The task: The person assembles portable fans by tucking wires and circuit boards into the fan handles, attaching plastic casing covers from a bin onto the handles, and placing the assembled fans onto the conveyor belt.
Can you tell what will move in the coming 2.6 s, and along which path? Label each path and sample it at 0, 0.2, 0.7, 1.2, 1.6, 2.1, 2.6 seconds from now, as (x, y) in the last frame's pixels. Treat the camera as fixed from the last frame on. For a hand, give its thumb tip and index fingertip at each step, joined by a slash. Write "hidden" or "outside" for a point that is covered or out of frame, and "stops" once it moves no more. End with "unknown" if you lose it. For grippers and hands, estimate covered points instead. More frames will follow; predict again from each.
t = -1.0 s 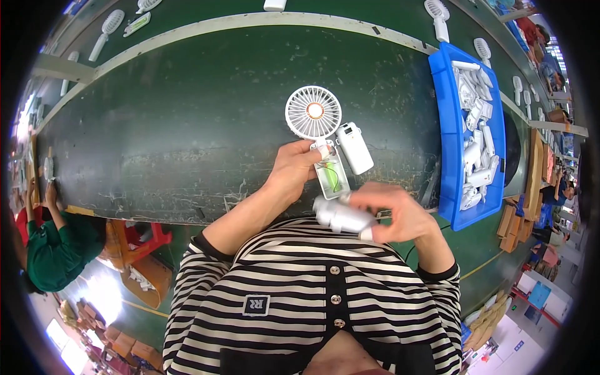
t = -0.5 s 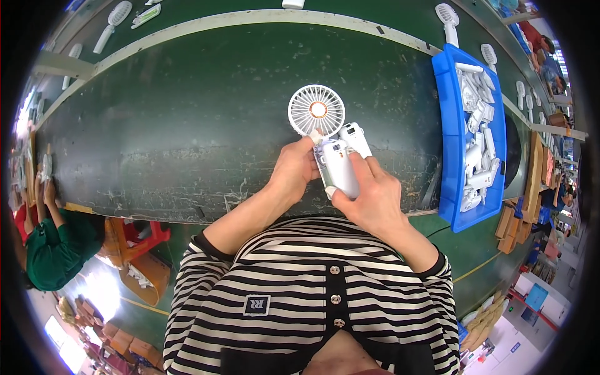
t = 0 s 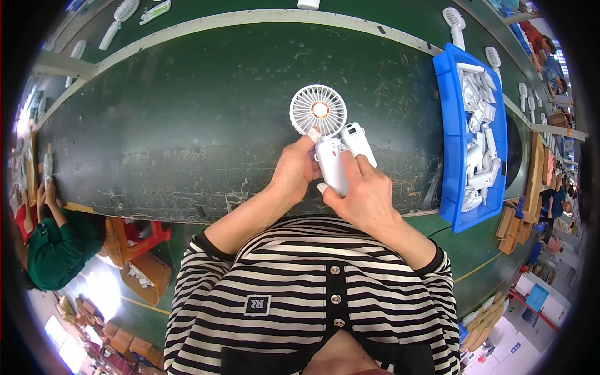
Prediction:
left hand: (313, 127)/(331, 133) (314, 127)/(331, 134) (328, 138)/(335, 144) stops
right hand: (333, 188)/(346, 154) (333, 188)/(345, 155) (332, 188)/(345, 155) (327, 176)/(339, 148) (325, 197)/(350, 156) (329, 178)/(331, 173) (323, 178)/(328, 161)

